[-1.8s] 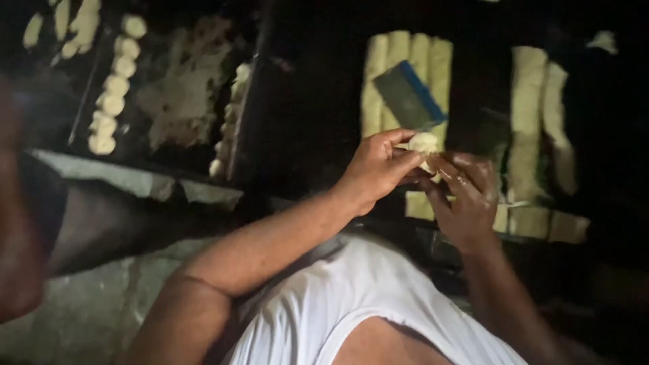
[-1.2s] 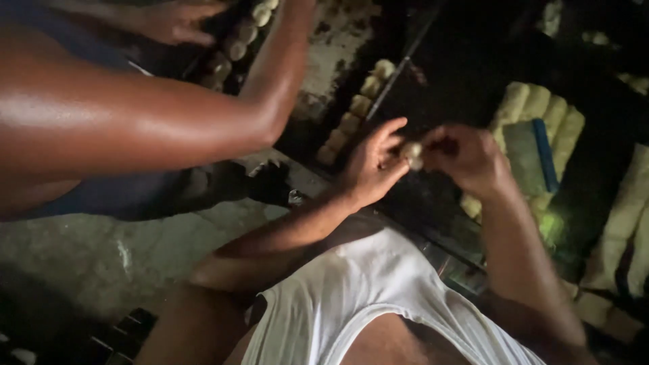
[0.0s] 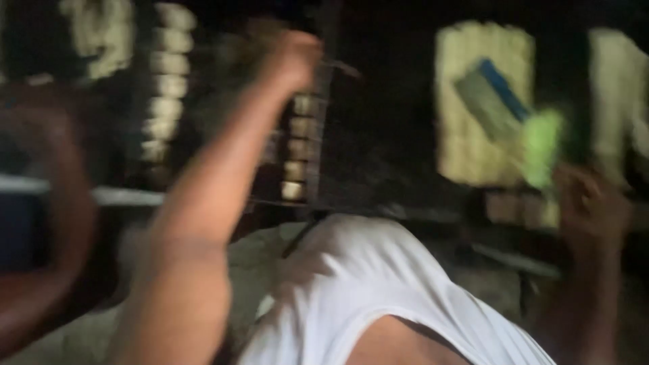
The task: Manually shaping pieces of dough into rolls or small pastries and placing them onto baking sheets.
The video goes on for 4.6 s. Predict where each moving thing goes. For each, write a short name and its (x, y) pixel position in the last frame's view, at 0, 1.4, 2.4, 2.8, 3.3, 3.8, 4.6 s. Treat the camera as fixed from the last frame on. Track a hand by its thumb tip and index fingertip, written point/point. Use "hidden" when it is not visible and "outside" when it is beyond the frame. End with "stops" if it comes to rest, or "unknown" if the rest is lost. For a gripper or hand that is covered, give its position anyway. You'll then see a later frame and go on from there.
small dough piece: hidden (517, 207) (491, 210) (516, 219) (438, 202) (358, 200) (336, 28)
left hand: (310, 50)/(312, 49) (501, 213)/(500, 192) (476, 187)/(482, 180) (494, 208)/(486, 193) (438, 185)/(448, 173) (374, 165)/(355, 121) (311, 157)/(306, 144)
right hand: (561, 182)/(563, 177) outside (474, 214)/(482, 205) (514, 191)/(514, 183) (448, 198)/(452, 191) (396, 152)/(393, 140) (363, 18)/(364, 0)

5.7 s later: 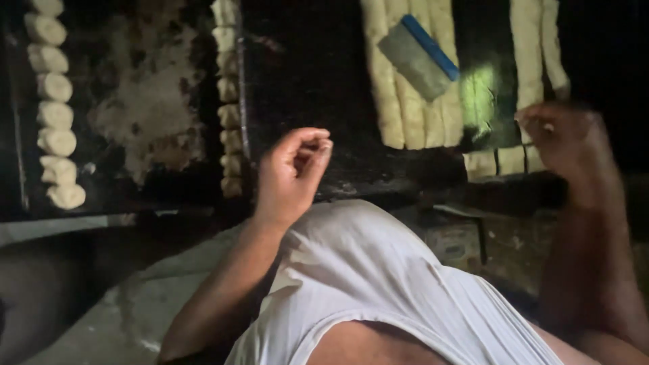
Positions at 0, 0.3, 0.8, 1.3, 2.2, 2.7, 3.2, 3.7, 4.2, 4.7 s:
small dough piece: (481, 164) (476, 171) (442, 163) (427, 144) (359, 160) (339, 164) (270, 150) (254, 156) (222, 87) outside
left hand: (327, 146)/(326, 134) (419, 176)/(420, 154) (425, 161)/(425, 154) (410, 149)/(405, 126) (348, 147)/(346, 133) (345, 144)/(345, 126) (287, 127)/(283, 109) (282, 128)/(274, 108) (253, 132)/(231, 101) (187, 168)/(175, 150)
right hand: (523, 121)/(526, 114) (477, 182)/(478, 167) (532, 96)/(535, 87) (517, 128)/(514, 120) (376, 130)/(372, 126) (354, 134)/(359, 126) (365, 176)/(351, 167) (309, 138)/(301, 136) (267, 38)/(274, 34) outside

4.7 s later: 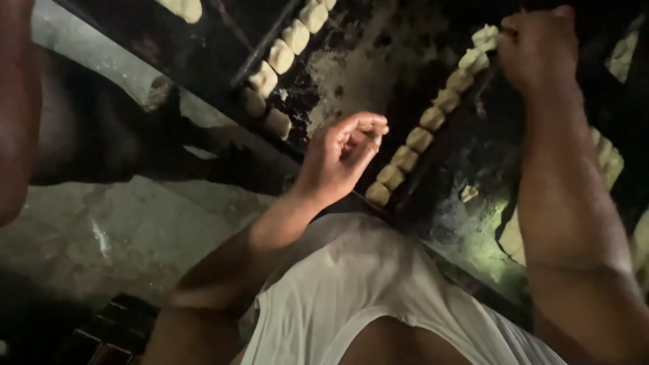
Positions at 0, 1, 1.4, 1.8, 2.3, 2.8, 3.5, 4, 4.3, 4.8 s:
small dough piece: (487, 38) (530, 56) (554, 66) (554, 66) (554, 66) hidden hidden hidden hidden hidden
small dough piece: (557, 334) (557, 334) (557, 334) (515, 307) (506, 246) (486, 227) (502, 228) (535, 250) (503, 246) (468, 219)
left hand: (379, 141)/(384, 122) (396, 149)/(400, 139) (475, 220)/(480, 214) (494, 298)/(505, 280) (482, 247)/(491, 222) (473, 230)/(476, 221) (490, 224)/(506, 220) (509, 247)/(500, 241) (492, 251)/(499, 244) (444, 213)/(431, 208)
right hand: (511, 35)/(516, 26) (579, 116)/(587, 110) (558, 330)/(559, 317) (491, 304)/(496, 302) (588, 283)/(595, 278) (565, 297)/(565, 293) (477, 239)/(507, 230) (532, 248)/(529, 230) (506, 226)/(522, 224) (483, 221)/(494, 213)

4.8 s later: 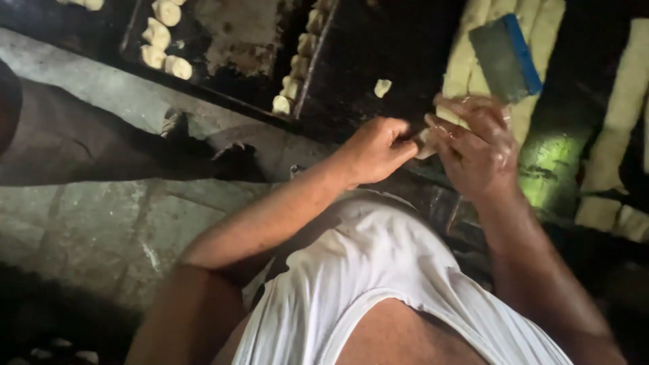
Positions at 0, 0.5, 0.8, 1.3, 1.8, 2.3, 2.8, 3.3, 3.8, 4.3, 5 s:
small dough piece: (426, 143) (406, 149) (384, 146) (268, 113) (280, 130) (239, 139) stops
small dough piece: (598, 213) (598, 213) hidden hidden hidden (563, 255) (459, 205) (437, 192) (425, 175) (395, 155) (372, 136)
left hand: (412, 148)/(403, 148) (329, 93)/(328, 72) (261, 96)/(257, 78) (268, 105)/(270, 103) (264, 126)/(274, 124) (381, 131)/(392, 117) (458, 204)/(468, 208) (434, 177)/(440, 174) (414, 187)/(398, 182) (390, 157)/(393, 144) (370, 130)/(379, 113)
right hand: (434, 137)/(436, 124) (423, 137)/(427, 126) (393, 140)/(396, 135) (316, 88)/(308, 85) (550, 167)/(549, 156) (575, 266)/(589, 257) (470, 221)/(493, 204) (449, 209)/(477, 186) (431, 185)/(434, 170) (379, 196)/(401, 171) (424, 189)/(431, 185)

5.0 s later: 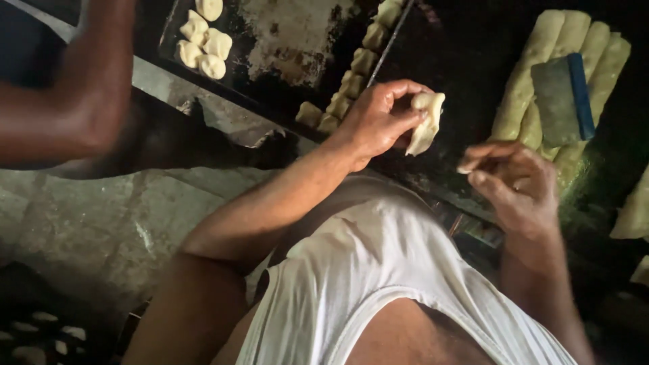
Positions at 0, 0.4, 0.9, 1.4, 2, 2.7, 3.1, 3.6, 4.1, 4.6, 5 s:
small dough piece: (425, 120) (425, 118) (423, 119) (417, 118) (409, 132) (389, 136) (297, 100) (311, 113) (254, 104) stops
small dough piece: (642, 272) (642, 272) (642, 272) (642, 272) (642, 272) (642, 272) (642, 272) (642, 272) (642, 272) (503, 261) (460, 211)
left hand: (426, 114)/(436, 98) (424, 116)/(435, 102) (422, 118)/(432, 103) (417, 112)/(425, 100) (400, 129)/(402, 95) (295, 115)/(286, 89) (302, 91)/(301, 70) (313, 103)/(316, 101) (348, 95)/(350, 82) (469, 242)/(484, 204) (446, 196)/(451, 201)
right hand: (478, 174)/(487, 170) (423, 157)/(428, 134) (448, 163)/(452, 154) (416, 159)/(435, 127) (422, 135)/(425, 126) (407, 141)/(404, 115) (348, 96)/(346, 93) (445, 157)/(440, 153) (629, 300)/(628, 286) (510, 259)/(518, 248) (432, 232)/(459, 209)

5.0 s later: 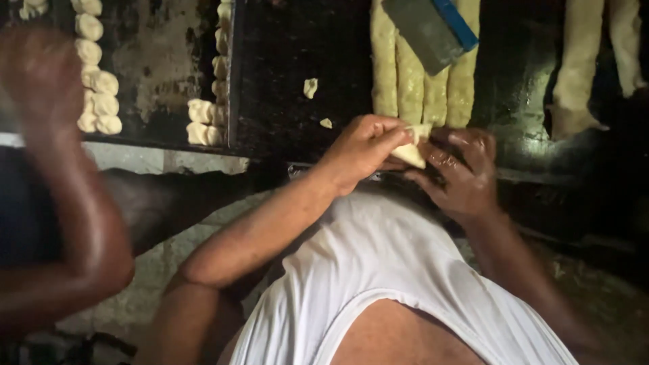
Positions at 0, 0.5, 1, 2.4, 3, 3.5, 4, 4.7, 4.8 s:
small dough piece: (412, 145) (334, 139) (261, 131) (165, 103) (229, 91) (168, 94) (108, 96) stops
blue-handled dough scraper: (431, 27) (431, 27) (431, 27) (431, 27) (431, 27) (425, 9) (271, 2) stops
long dough log: (463, 56) (463, 56) (463, 56) (463, 56) (463, 56) (463, 56) (417, 20) (449, 163) (424, 154)
left hand: (412, 137)/(421, 140) (365, 139)/(350, 138) (300, 131)/(287, 136) (210, 84)/(202, 77) (241, 82)/(242, 79) (249, 79)/(240, 62) (255, 74)/(251, 62) (370, 159)/(386, 133) (377, 159)/(378, 156)
right hand: (410, 177)/(425, 146) (394, 126)/(396, 115) (333, 111)/(345, 66) (253, 54)/(252, 57) (523, 98)/(520, 87) (416, 50)/(457, 12) outside (553, 183)/(554, 168) (531, 170)/(535, 161)

